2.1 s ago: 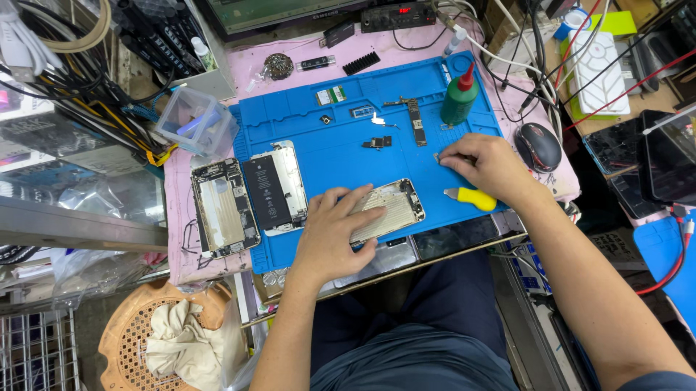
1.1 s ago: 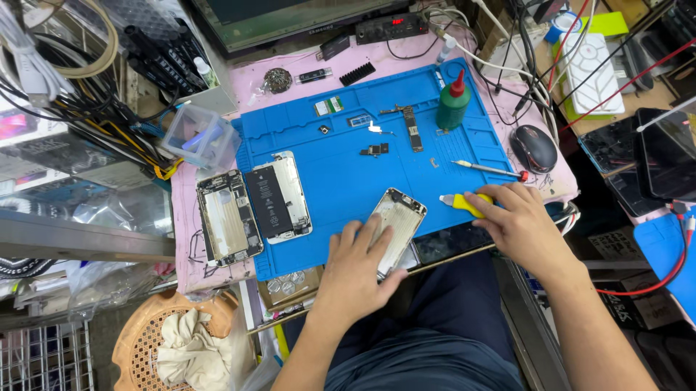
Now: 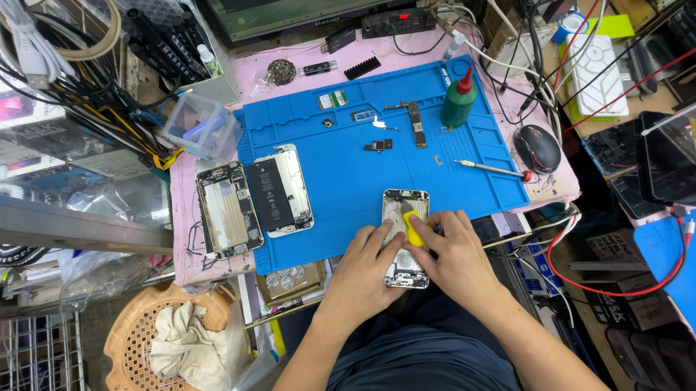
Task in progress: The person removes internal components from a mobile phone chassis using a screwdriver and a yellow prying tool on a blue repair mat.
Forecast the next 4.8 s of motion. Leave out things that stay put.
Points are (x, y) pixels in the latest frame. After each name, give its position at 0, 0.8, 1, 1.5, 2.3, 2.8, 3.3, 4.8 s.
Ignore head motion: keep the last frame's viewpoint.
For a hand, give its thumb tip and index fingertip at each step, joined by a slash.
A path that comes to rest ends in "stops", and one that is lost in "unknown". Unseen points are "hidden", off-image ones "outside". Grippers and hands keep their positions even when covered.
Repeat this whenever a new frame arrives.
yellow prying tool: (413, 226) (411, 222) (410, 221) (414, 221) (414, 217) (414, 215) stops
right hand: (409, 251)/(411, 217) (407, 245)/(410, 216) (408, 243)/(409, 216) (406, 243)/(412, 215) (413, 240)/(413, 212) (413, 240)/(410, 214) (417, 237)/(411, 214) (427, 233)/(416, 210)

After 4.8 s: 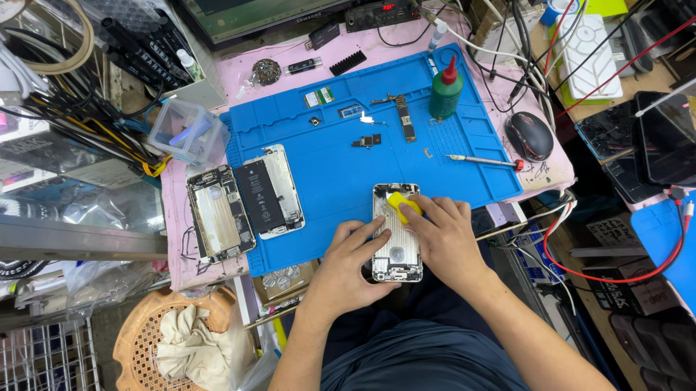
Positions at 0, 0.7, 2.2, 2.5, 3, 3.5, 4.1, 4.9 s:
empty silver phone chassis: (397, 232) (383, 220) (362, 193) (360, 197) stops
yellow prying tool: (401, 205) (434, 206) (430, 163) stops
thin screwdriver with red cap: (486, 161) (486, 161) (480, 158) (480, 157) (455, 149) (439, 158) (423, 155) (419, 152)
left hand: (394, 289)/(389, 234) (354, 269)/(373, 237) (385, 197)/(377, 157) (381, 194)/(379, 174) (382, 199)/(386, 182) (384, 208)/(392, 187) stops
right hand: (415, 228)/(402, 205) (447, 229)/(440, 207) (493, 167)/(494, 160) (495, 164)/(495, 157) (469, 154)/(470, 144) (450, 161)/(448, 151) (435, 159)/(429, 149) (433, 154)/(424, 147)

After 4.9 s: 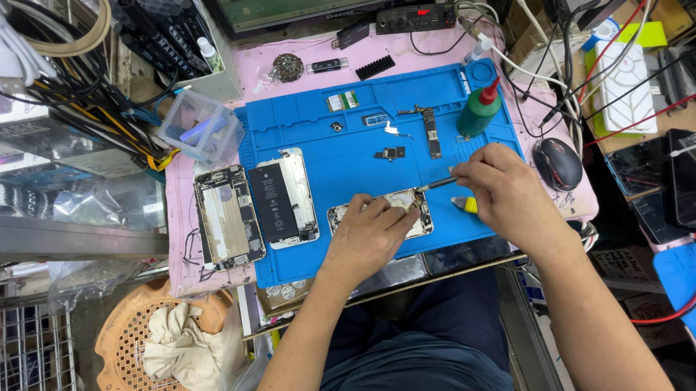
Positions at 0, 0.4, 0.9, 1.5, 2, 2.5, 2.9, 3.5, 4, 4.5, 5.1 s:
thin screwdriver with red cap: (451, 179) (451, 179) (450, 179) (449, 179) (449, 178) (436, 181) (426, 183) (423, 182) (429, 183) (434, 185) (484, 174)
right hand: (465, 182)/(456, 174) (470, 183)/(454, 173) (471, 183)/(453, 173) (471, 182)/(453, 172) (468, 183)/(451, 172) (458, 194)/(438, 181) (421, 182)/(428, 169) (430, 184)/(403, 171) (437, 183)/(419, 162) (437, 191)/(437, 182) (489, 179)/(488, 170)

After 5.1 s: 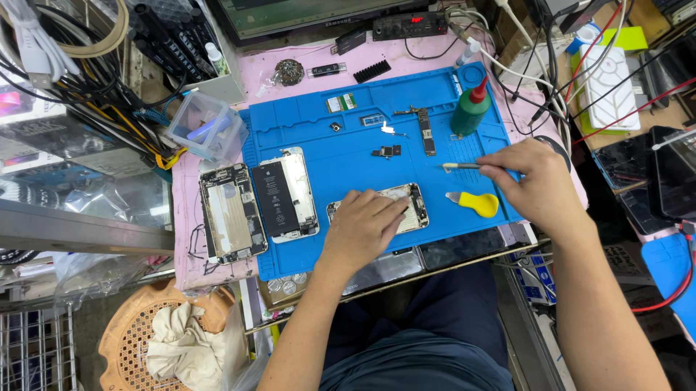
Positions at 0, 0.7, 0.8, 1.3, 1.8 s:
thin screwdriver with red cap: (478, 166) (493, 175) stops
left hand: (403, 217)/(406, 200) (398, 213)/(404, 191) (401, 214)/(406, 196) (404, 212)/(413, 195) (414, 204)/(420, 188)
right hand: (483, 172)/(482, 163) (497, 183)/(497, 175) (498, 184)/(497, 174) (470, 218)/(474, 195) (473, 217)/(473, 197)

